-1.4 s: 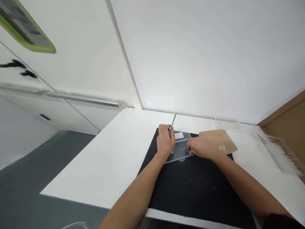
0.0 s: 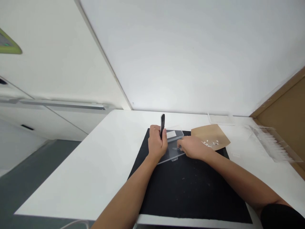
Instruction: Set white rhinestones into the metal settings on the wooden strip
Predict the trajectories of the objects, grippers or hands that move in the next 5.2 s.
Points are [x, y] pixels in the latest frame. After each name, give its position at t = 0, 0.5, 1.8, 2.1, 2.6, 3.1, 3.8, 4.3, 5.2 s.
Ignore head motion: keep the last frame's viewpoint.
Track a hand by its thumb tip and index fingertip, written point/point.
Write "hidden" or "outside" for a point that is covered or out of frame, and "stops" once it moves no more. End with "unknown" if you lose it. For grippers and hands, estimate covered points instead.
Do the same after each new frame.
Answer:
right hand: [182, 148]/[180, 148] [182, 149]/[179, 147] [178, 145]/[177, 144] [176, 150]/[175, 145] [176, 150]/[172, 147] [177, 149]/[177, 151] [178, 150]/[175, 149] [178, 147]/[178, 147] [179, 144]/[177, 144]

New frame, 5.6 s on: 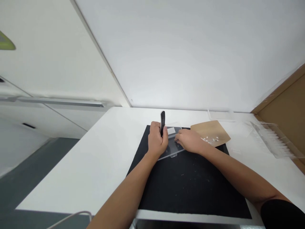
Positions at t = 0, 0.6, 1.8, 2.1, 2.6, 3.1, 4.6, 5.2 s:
black curved nail file: [163, 124] [165, 125] [205, 145] [204, 146] [200, 144] [203, 142] [202, 140] [200, 144]
small clear artificial nail tip: hidden hidden [224, 131] [223, 131] [231, 139] [229, 139] [209, 139] [209, 138]
left hand: [165, 128]/[164, 128] [166, 128]/[165, 128] [199, 153]/[197, 154] [200, 157]/[204, 152] [192, 149]/[201, 142] [194, 147]/[203, 140] [196, 147]/[201, 138] [198, 147]/[202, 142]
right hand: [178, 141]/[177, 142] [180, 144]/[182, 145] [224, 129]/[227, 133] [225, 130]/[226, 133] [232, 138]/[234, 140] [229, 140]/[231, 143] [211, 140]/[212, 142] [211, 138]/[213, 141]

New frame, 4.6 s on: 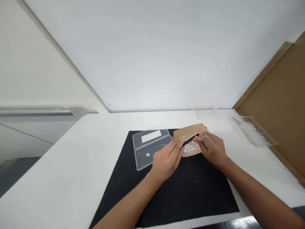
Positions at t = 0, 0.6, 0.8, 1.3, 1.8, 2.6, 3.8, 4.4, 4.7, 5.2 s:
black curved nail file: [187, 141] [186, 145] [184, 145] [183, 143] [182, 144] [183, 144] [184, 144] [183, 144] [183, 141] [185, 144]
small clear artificial nail tip: [194, 139] [195, 138] [191, 141] [190, 138] [188, 138] [192, 134] [196, 136] [198, 136] [194, 140] [189, 148]
left hand: [182, 149]/[185, 139] [183, 149]/[187, 143] [184, 149]/[188, 144] [183, 147]/[187, 143] [182, 147]/[185, 158] [183, 148]/[186, 159] [183, 149]/[186, 143] [181, 148]/[183, 143] [181, 149]/[186, 144] [186, 152]/[189, 149]
right hand: [196, 140]/[197, 142] [197, 137]/[198, 140] [193, 140]/[195, 145] [191, 138]/[193, 143] [190, 137]/[193, 144] [193, 135]/[194, 140] [197, 136]/[197, 139] [200, 133]/[203, 140] [195, 137]/[199, 144] [188, 150]/[194, 153]

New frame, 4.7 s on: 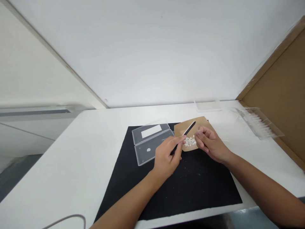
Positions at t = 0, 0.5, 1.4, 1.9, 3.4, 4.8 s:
small clear artificial nail tip: [195, 134] [190, 143] [187, 144] [188, 145] [192, 136] [197, 132]
left hand: [182, 143]/[187, 138] [187, 147]/[190, 143] [185, 145]/[185, 146] [185, 147]/[187, 144] [185, 146]/[188, 141] [185, 146]/[188, 138]
right hand: [197, 130]/[201, 138] [190, 144]/[196, 148] [188, 146]/[188, 145] [190, 145]/[191, 149] [194, 138]/[198, 142] [197, 134]/[198, 135]

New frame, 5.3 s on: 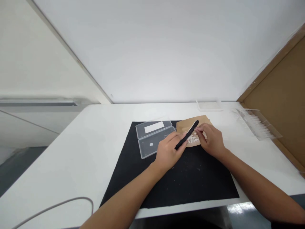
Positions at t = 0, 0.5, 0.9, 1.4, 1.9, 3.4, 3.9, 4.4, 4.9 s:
small clear artificial nail tip: [195, 129] [193, 128] [192, 128] [190, 133] [190, 131] [192, 125] [191, 127] [190, 129] [193, 130]

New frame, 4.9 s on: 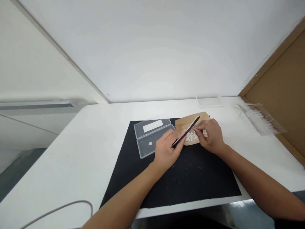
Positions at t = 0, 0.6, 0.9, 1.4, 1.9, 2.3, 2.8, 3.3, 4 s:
black curved nail file: [186, 132] [179, 128] [180, 128] [184, 130] [185, 131] [188, 132] [187, 131] [184, 130] [162, 122]
small clear artificial nail tip: [193, 128] [189, 137] [187, 138] [188, 138] [188, 138] [188, 139] [187, 138] [187, 136] hidden
left hand: [185, 137]/[186, 132] [180, 135]/[177, 126] [182, 136]/[185, 135] [187, 139]/[190, 137] [188, 140]/[191, 138] [189, 141]/[190, 143] [189, 140]/[189, 143] [185, 138]/[187, 142] [170, 129]/[169, 128]
right hand: [194, 129]/[197, 132] [190, 137]/[199, 142] [190, 137]/[199, 144] [192, 137]/[200, 144] [190, 139]/[194, 143] [187, 140]/[188, 137] [187, 139]/[186, 134] [187, 139]/[188, 133] [200, 123]/[204, 117]

